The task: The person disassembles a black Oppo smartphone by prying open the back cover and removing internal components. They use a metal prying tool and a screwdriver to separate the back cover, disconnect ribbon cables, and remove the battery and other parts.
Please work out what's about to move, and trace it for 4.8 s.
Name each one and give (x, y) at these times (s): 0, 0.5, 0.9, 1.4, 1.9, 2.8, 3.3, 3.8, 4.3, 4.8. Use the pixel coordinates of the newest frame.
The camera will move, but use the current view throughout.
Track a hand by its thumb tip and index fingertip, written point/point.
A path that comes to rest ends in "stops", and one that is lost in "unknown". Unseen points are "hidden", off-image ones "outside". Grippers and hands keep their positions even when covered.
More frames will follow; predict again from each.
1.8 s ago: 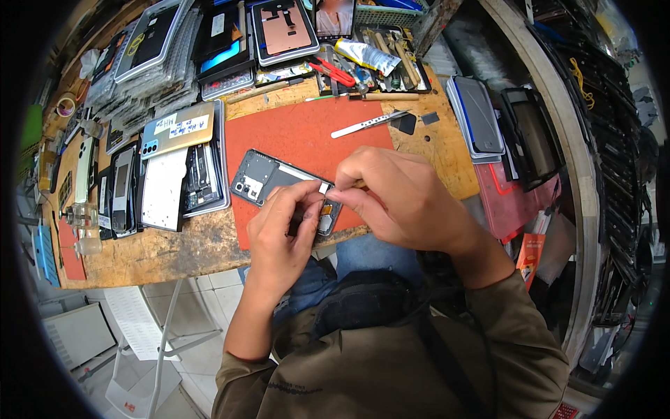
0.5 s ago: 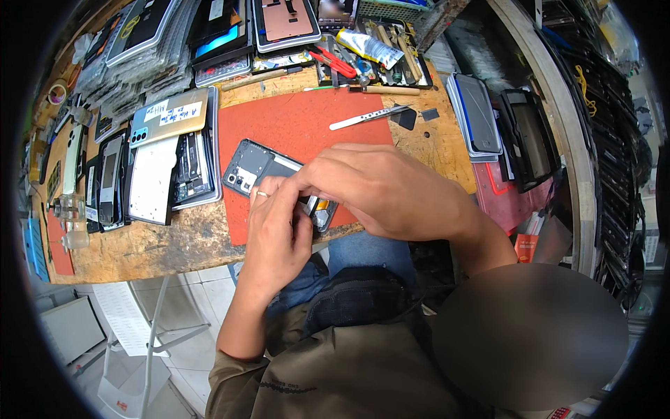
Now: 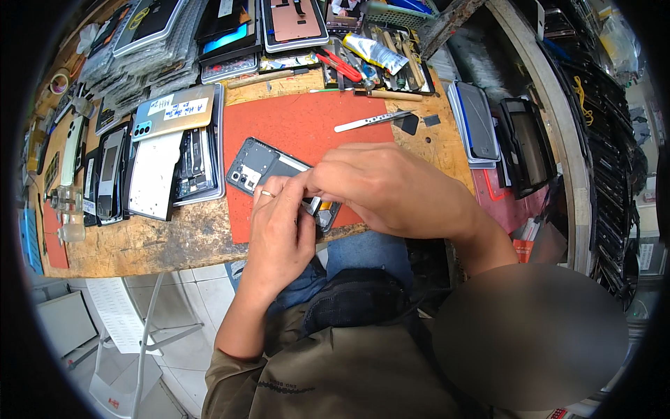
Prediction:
left hand: (298, 212)/(313, 176) (267, 207)/(238, 167) (268, 202)/(238, 169) (271, 199)/(243, 169) (285, 201)/(255, 162) (144, 264)/(139, 252) (156, 249)/(152, 235) (124, 211)/(123, 209) (161, 176)/(155, 178) (144, 180)/(139, 178)
right hand: (342, 203)/(336, 185) (338, 200)/(326, 176) (344, 193)/(330, 169) (346, 204)/(315, 165) (308, 221)/(266, 196) (412, 137)/(408, 129) (424, 135)/(422, 127) (394, 173)/(406, 182) (398, 169)/(391, 158) (363, 171)/(365, 163)

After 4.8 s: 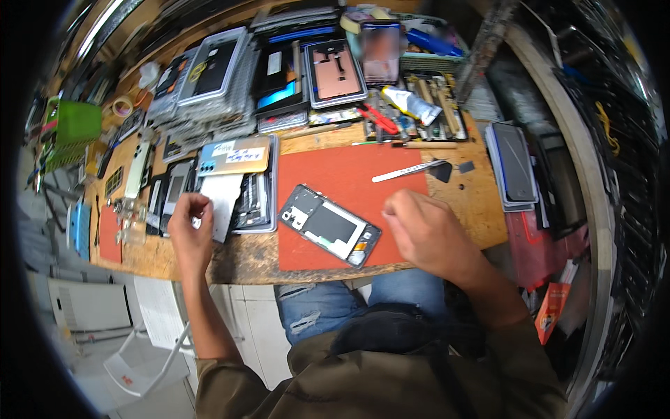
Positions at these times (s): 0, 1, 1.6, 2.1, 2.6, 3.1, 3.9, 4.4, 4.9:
left hand: (207, 206)/(204, 204) (336, 254)/(335, 242) (348, 266)/(347, 217) (351, 265)/(355, 217) (357, 252)/(349, 219) (355, 247)/(348, 217) (377, 258)/(363, 218) (330, 255)/(325, 229) unknown
right hand: (396, 218)/(396, 211) (363, 257)/(365, 249) (379, 246)/(368, 230) (384, 247)/(370, 230) (370, 248)/(363, 231) (373, 243)/(366, 222) (382, 249)/(369, 227) (386, 245)/(368, 230) (395, 239)/(376, 219)

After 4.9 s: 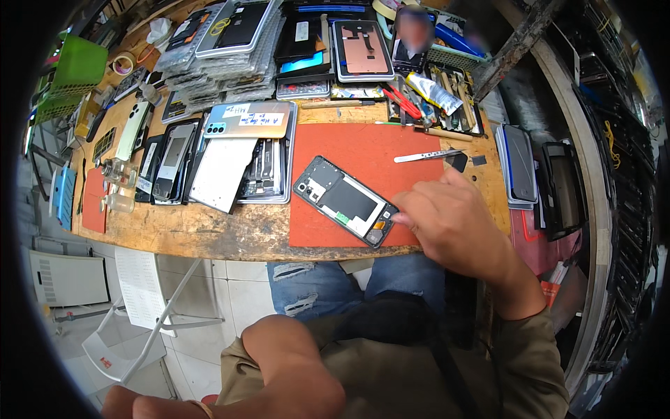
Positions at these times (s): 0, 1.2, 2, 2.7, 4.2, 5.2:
gold precision screwdriver: hidden (410, 212) (443, 182) (442, 188) (437, 189) (436, 190)
right hand: (417, 220)/(401, 198) (417, 214)/(404, 196) (449, 173)/(445, 158) (453, 173)/(450, 165) (446, 175)/(444, 165) (446, 175)/(445, 164)

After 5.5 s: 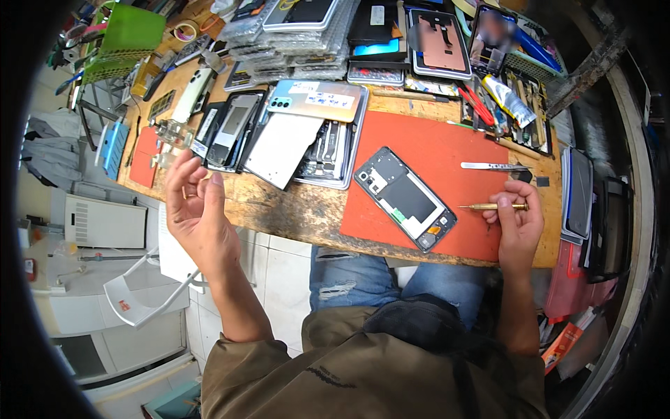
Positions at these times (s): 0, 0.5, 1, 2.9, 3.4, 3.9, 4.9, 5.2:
left hand: (219, 175)/(193, 156) (260, 164)/(258, 157) (269, 161)/(266, 155) (433, 221)/(445, 205) (434, 220)/(450, 205) (430, 220)/(448, 203) (432, 235)/(450, 213) (406, 280)/(430, 260)
right hand: (504, 197)/(505, 185) (504, 200)/(505, 187) (498, 201)/(500, 186) (473, 218)/(487, 199) (469, 230)/(465, 209) (466, 219)/(467, 205) (469, 228)/(470, 214) (473, 228)/(473, 214)

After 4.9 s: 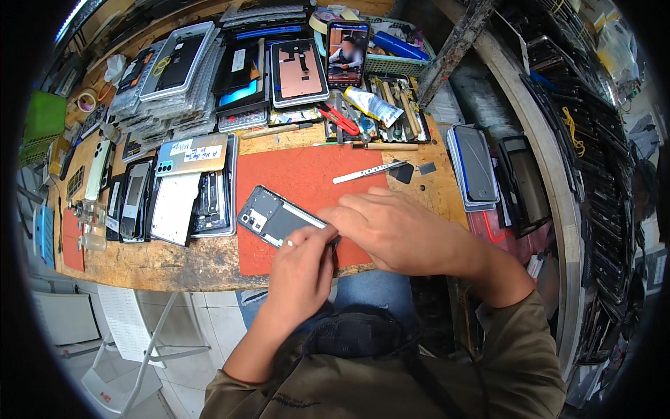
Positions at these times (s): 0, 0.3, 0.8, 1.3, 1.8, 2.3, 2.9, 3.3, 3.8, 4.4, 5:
gold precision screwdriver: hidden hidden (362, 216) (390, 213) (367, 219) (335, 245) (333, 235) hidden hidden hidden hidden
left hand: (326, 254)/(334, 229) (322, 302)/(334, 277) (170, 250)/(166, 246) (161, 218)/(158, 219) (211, 244)/(206, 245) (311, 262)/(310, 244) (319, 256)/(314, 231) (312, 268)/(318, 229) (306, 265)/(314, 231) (213, 254)/(193, 224) (223, 233)/(205, 207)
right hand: (352, 238)/(346, 225) (359, 236)/(352, 224) (374, 215)/(355, 185) (378, 223)/(386, 190) (366, 227)/(361, 195) (323, 256)/(330, 227) (327, 242)/(325, 216) (336, 246)/(311, 214) (325, 247)/(309, 226) (335, 256)/(308, 238) (333, 255)/(314, 233)

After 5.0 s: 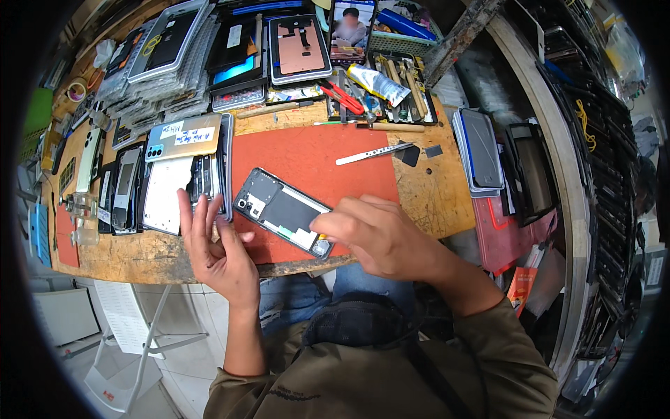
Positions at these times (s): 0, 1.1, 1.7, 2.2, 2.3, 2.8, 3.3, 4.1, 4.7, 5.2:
gold precision screwdriver: hidden (352, 179) (350, 182) (350, 182) (348, 177) (362, 152) (360, 43) (336, 104) (300, 103) hidden
blue-gold phone back cover with white labels and dark inner side: (183, 138) (183, 138) (183, 138) (183, 138) (183, 138) (162, 98) (290, 85) (288, 102) (284, 95) (284, 95)
left hand: (219, 219)/(198, 193) (245, 234)/(261, 233) (393, 372)/(422, 327) (295, 206)/(292, 198) (195, 182)/(189, 170) (147, 114)/(147, 100) (199, 70)/(217, 66) (156, 154)/(153, 150) (181, 142)/(177, 143) (252, 217)/(250, 206)
right hand: (336, 241)/(318, 219) (354, 201)/(348, 148) (372, 410)/(357, 367) (355, 203)/(361, 194) (362, 182)/(367, 175) (371, 171)/(373, 162) (331, 42)/(323, 52) (327, 112)/(333, 102) (306, 111)/(310, 104) (289, 154)/(289, 142)

